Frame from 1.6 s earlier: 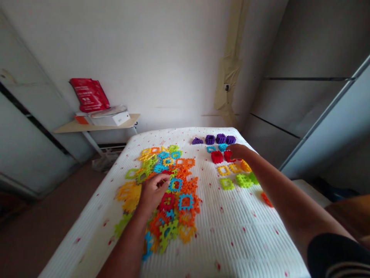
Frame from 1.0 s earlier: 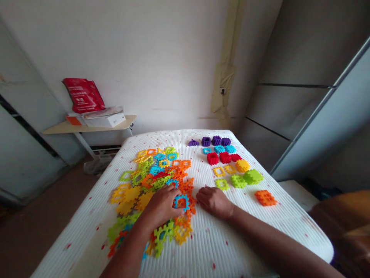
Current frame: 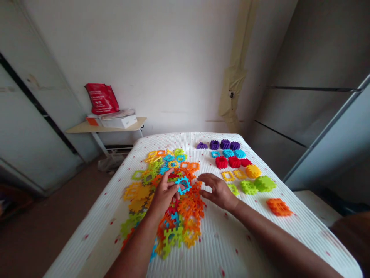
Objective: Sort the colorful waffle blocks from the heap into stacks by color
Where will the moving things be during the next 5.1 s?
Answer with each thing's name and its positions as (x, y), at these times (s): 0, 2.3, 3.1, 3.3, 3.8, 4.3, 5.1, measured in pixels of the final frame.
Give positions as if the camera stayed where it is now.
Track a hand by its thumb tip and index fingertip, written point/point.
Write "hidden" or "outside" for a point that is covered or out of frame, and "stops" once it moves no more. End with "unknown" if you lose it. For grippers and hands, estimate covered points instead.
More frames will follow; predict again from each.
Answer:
blue square frame waffle block: (183, 185) (214, 154) stops
blue window waffle block: (169, 158) (169, 158) (172, 155) (176, 154) (178, 189) (182, 195) (227, 151)
left hand: (180, 184)/(174, 170) (161, 161)/(163, 161) (169, 157)/(170, 154) (172, 154)/(175, 150) (174, 188)/(169, 171) (181, 187)/(172, 172) (172, 183)/(169, 178)
right hand: (200, 192)/(196, 182) (208, 152)/(207, 148) (205, 187)/(205, 191) (205, 187)/(205, 191) (191, 196)/(185, 180) (183, 204)/(177, 189) (231, 155)/(226, 147)

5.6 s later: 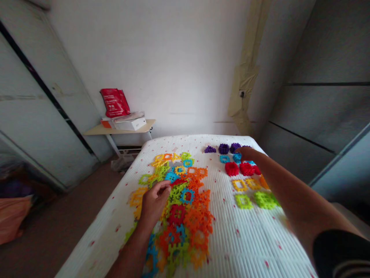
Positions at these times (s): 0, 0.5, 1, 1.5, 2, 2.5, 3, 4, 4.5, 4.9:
blue patterned waffle block: (171, 177) (171, 177) (169, 171) (186, 197) (188, 205) (238, 149) (239, 156) stops
left hand: (170, 187)/(170, 183) (167, 178)/(166, 179) (160, 172)/(160, 173) (174, 199)/(176, 200) (177, 202)/(180, 201) (173, 197)/(176, 194) (173, 199)/(176, 196) (172, 199)/(176, 197) (165, 189)/(170, 188) (168, 178)/(165, 177)
right hand: (244, 160)/(236, 153) (217, 189)/(211, 186) (213, 202)/(212, 206) (202, 197)/(200, 188) (194, 221)/(184, 199) (242, 157)/(236, 146) (245, 159)/(237, 151) (240, 157)/(237, 153) (234, 166)/(224, 157) (211, 218)/(209, 219)

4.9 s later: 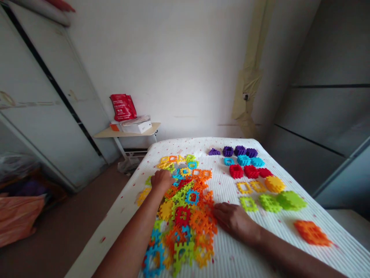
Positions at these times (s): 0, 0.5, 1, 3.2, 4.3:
blue square frame waffle block: (175, 181) (177, 174) (192, 192) hidden (230, 160)
left hand: (173, 179)/(170, 179) (174, 174)/(173, 176) (187, 194)/(184, 196) (181, 190)/(181, 189) (170, 172)/(172, 169)
right hand: (216, 219)/(213, 220) (214, 216)/(215, 218) (211, 203)/(205, 191) unknown

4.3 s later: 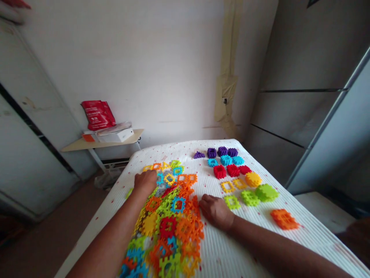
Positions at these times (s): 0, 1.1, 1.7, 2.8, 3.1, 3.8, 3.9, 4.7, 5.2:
blue square frame waffle block: (160, 179) (182, 202) (210, 159) (212, 162) stops
blue square frame waffle block: (177, 171) (177, 171) (177, 171) (177, 171) (177, 171) (177, 167) (177, 170) (178, 203) (185, 207)
left hand: (154, 182)/(156, 178) (176, 209)/(179, 194) (170, 204)/(168, 187) (170, 175)/(173, 172) (176, 176)/(177, 169) (173, 170)/(175, 169) (172, 172)/(174, 170) (172, 203)/(172, 197) (180, 211)/(182, 204)
right hand: (203, 207)/(204, 210) (187, 210)/(179, 198) (215, 161)/(211, 156) (208, 202)/(205, 201) (209, 214)/(209, 218) (208, 214)/(208, 217) (208, 214)/(208, 217) (190, 202)/(188, 201) (195, 210)/(193, 213)

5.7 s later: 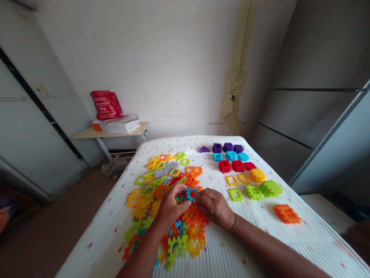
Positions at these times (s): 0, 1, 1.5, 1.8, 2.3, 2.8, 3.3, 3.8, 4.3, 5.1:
blue square frame waffle block: (193, 194) (218, 154) (217, 156) (216, 156) (217, 155) (218, 155) (218, 155) (218, 155) (218, 155) hidden
blue square frame waffle block: (185, 193) (185, 193) (185, 193) (185, 193) (185, 193) (185, 193) (186, 190) (192, 200) (193, 202) (217, 155)
left hand: (188, 201)/(188, 191) (184, 194)/(185, 185) (183, 193)/(184, 184) (182, 192)/(183, 184) (181, 195)/(181, 189) (180, 199)/(185, 198) (179, 188)/(179, 182) (186, 198)/(184, 185) (188, 196)/(184, 181) (181, 190)/(179, 181)
right hand: (199, 203)/(196, 203) (221, 155)/(218, 148) (220, 159)/(217, 152) (220, 159)/(216, 152) (221, 159)/(217, 153) (210, 181)/(208, 175) (207, 193)/(202, 190) (198, 204)/(188, 192) (198, 205)/(190, 191) (219, 157)/(217, 151)

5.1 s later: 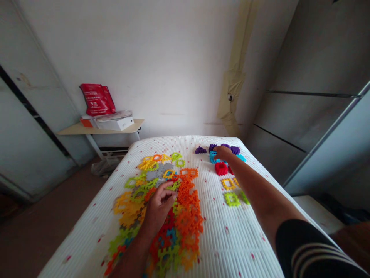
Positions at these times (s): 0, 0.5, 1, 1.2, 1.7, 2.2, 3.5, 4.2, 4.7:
blue square frame waffle block: hidden hidden hidden hidden (174, 174) (173, 174) (178, 200) (213, 155) (213, 156)
left hand: (174, 195)/(173, 185) (172, 193)/(170, 184) (164, 175)/(170, 173) (170, 170)/(177, 166) (174, 173)/(172, 170) (172, 174)/(170, 172) (178, 202)/(173, 206) (165, 192)/(164, 193) (165, 192)/(164, 193)
right hand: (216, 159)/(214, 152) (216, 161)/(213, 154) (206, 171)/(202, 165) (205, 194)/(205, 197) (205, 196)/(205, 200) (205, 196)/(205, 200) (182, 212)/(177, 192) (216, 156)/(214, 150) (215, 159)/(212, 153)

